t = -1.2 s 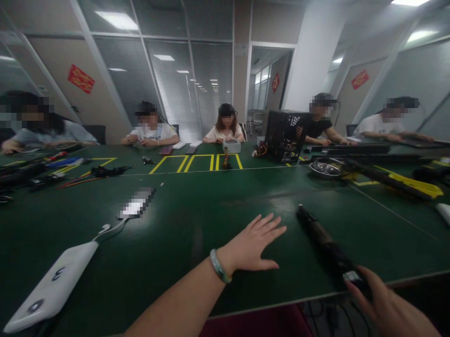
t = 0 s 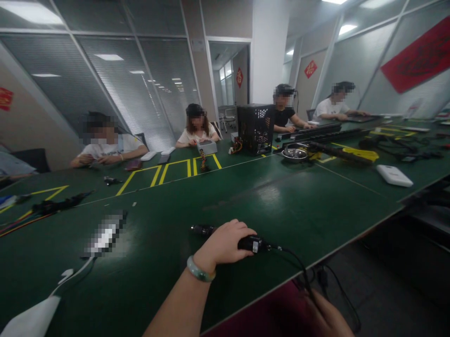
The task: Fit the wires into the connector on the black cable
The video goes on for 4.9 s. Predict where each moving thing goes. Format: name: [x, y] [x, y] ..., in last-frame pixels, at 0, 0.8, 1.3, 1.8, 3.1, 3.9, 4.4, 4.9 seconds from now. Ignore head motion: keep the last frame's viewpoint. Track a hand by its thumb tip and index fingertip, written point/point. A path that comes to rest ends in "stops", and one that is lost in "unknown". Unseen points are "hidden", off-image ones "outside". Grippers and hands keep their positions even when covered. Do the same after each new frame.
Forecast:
black and brown electric screwdriver: [228, 238] [182, 235] [178, 236] [185, 235] [189, 230] stops
black power cable: [307, 279] [254, 228] [238, 222] [252, 242] [251, 237] [250, 237] [250, 239] [250, 241]
left hand: [253, 255]/[258, 236] [211, 229]/[211, 216] [213, 224]/[218, 209] [224, 220]/[223, 217] [225, 217]/[224, 215] stops
right hand: [307, 301]/[300, 294] [256, 230]/[257, 232] [242, 228]/[241, 228] [229, 207]/[232, 208] [233, 213]/[232, 215] stops

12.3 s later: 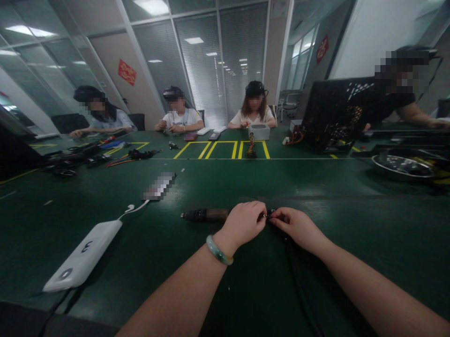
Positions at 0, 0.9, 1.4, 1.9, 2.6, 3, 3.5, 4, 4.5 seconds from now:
black power cable: [295, 271] [294, 271] [295, 272] [295, 272] [295, 271] [295, 272] [295, 272] [298, 282] [299, 288]

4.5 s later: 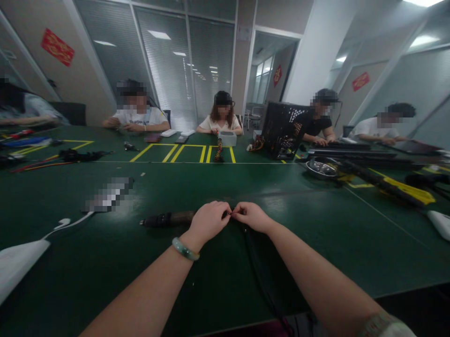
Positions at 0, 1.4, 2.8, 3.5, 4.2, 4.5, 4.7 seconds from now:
black power cable: [254, 269] [250, 245] [250, 256] [251, 256] [248, 251] stops

